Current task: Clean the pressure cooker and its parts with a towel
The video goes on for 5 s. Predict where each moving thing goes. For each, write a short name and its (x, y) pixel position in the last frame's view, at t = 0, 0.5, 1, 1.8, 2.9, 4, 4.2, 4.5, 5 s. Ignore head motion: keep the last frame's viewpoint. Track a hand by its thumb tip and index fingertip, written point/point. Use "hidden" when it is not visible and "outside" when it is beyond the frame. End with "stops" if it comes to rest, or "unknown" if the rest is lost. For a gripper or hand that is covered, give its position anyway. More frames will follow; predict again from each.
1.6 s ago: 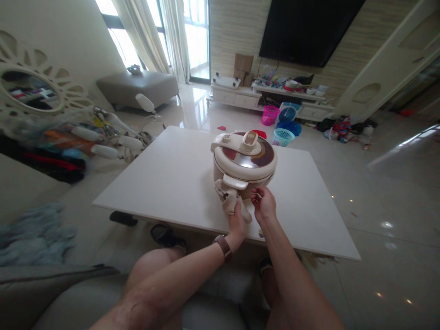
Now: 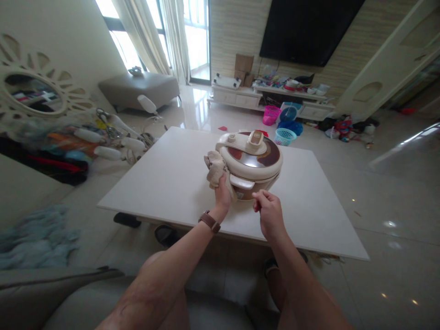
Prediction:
beige patterned towel: (215, 168) (218, 169) (213, 167) (229, 153) (272, 203) (249, 204) (286, 184) (308, 166) (269, 145)
cream and brown pressure cooker: (252, 165) (252, 164) (249, 163) (249, 163) (249, 163) (249, 163) (249, 163) (247, 164) (243, 164)

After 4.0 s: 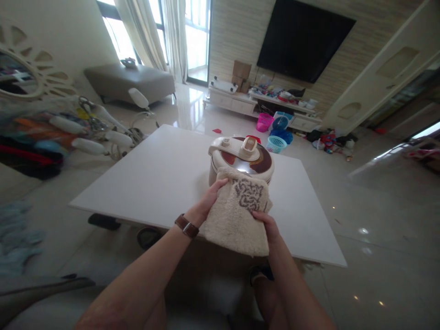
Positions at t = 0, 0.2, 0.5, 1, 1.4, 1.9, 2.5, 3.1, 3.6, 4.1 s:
beige patterned towel: (239, 212) (276, 193) (297, 176) (261, 152) (259, 161) (241, 198) (223, 219) (281, 198) (277, 194) (276, 190)
cream and brown pressure cooker: (241, 164) (241, 164) (239, 170) (235, 170) (233, 172) (233, 173) (235, 176) (233, 176) (234, 176) (229, 175)
left hand: (228, 178)/(238, 187) (223, 174)/(231, 189) (228, 183)/(230, 196) (235, 186)/(238, 189) (222, 184)/(221, 191) (212, 183)/(207, 193) (209, 180)/(197, 185) (209, 180)/(201, 184) (225, 194)/(211, 184) (208, 186)/(201, 176)

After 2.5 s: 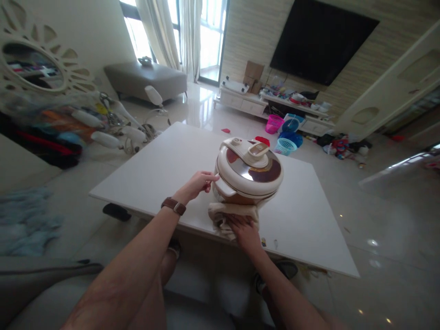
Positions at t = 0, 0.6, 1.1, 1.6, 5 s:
beige patterned towel: (232, 218) (292, 201) (288, 197) (287, 193) (290, 201)
cream and brown pressure cooker: (248, 176) (245, 177) (247, 175) (244, 174) (262, 177)
left hand: (223, 178)/(211, 182) (223, 179)/(214, 182) (238, 193)/(224, 182) (222, 184)/(214, 174) (235, 176)/(236, 166)
right hand: (237, 230)/(226, 220) (285, 214)/(286, 209) (289, 195)/(289, 192) (290, 191)/(291, 188) (285, 204)/(284, 200)

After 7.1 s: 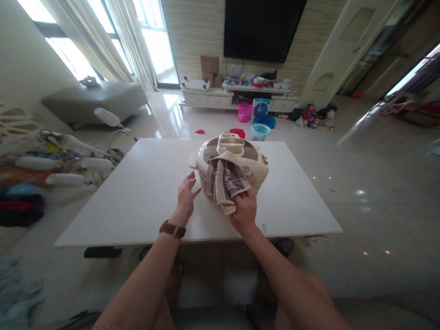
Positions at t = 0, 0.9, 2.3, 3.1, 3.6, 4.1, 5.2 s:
beige patterned towel: (234, 180) (255, 173) (280, 180) (173, 168) (195, 169) (199, 183) hidden
left hand: (193, 179)/(194, 171) (187, 181)/(189, 175) (204, 184)/(207, 188) (153, 170)/(167, 164) (208, 183)/(201, 173) (214, 194)/(209, 185) unknown
right hand: (227, 201)/(225, 191) (254, 190)/(253, 182) (288, 181)/(278, 179) (271, 183)/(268, 186) (263, 184)/(261, 184) (261, 184)/(258, 182) (279, 171)/(275, 170)

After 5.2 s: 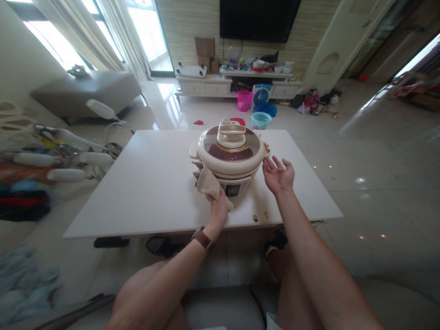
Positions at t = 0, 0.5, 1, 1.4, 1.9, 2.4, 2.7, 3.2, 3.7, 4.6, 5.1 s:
beige patterned towel: hidden hidden hidden (203, 148) (196, 149) (221, 190) (228, 191) (200, 179) (225, 158) (194, 158) (232, 183)
right hand: (281, 159)/(277, 157) (279, 166)/(274, 164) (269, 170)/(267, 170) (273, 170)/(271, 170) (271, 171)/(270, 172) (269, 168)/(266, 169) (272, 169)/(271, 170) (273, 169)/(272, 169) (271, 169)/(270, 171) (237, 181)/(230, 189) (262, 173)/(247, 173)

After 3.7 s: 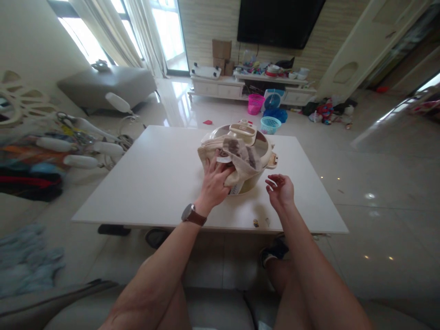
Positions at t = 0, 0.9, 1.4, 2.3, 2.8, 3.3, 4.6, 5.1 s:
beige patterned towel: (232, 159) (202, 157) (236, 185) (258, 152) (250, 152) hidden hidden (273, 185)
left hand: (233, 180)/(237, 169) (180, 154)/(194, 150) (217, 170)/(227, 173) (199, 162)/(209, 168) (184, 164)/(191, 165) (188, 164)/(195, 166) (195, 164)/(200, 167) (194, 164)/(199, 167)
right hand: (278, 175)/(276, 177) (242, 184)/(234, 192) (268, 179)/(253, 177) (252, 170)/(254, 163) (248, 169)/(253, 158) unknown

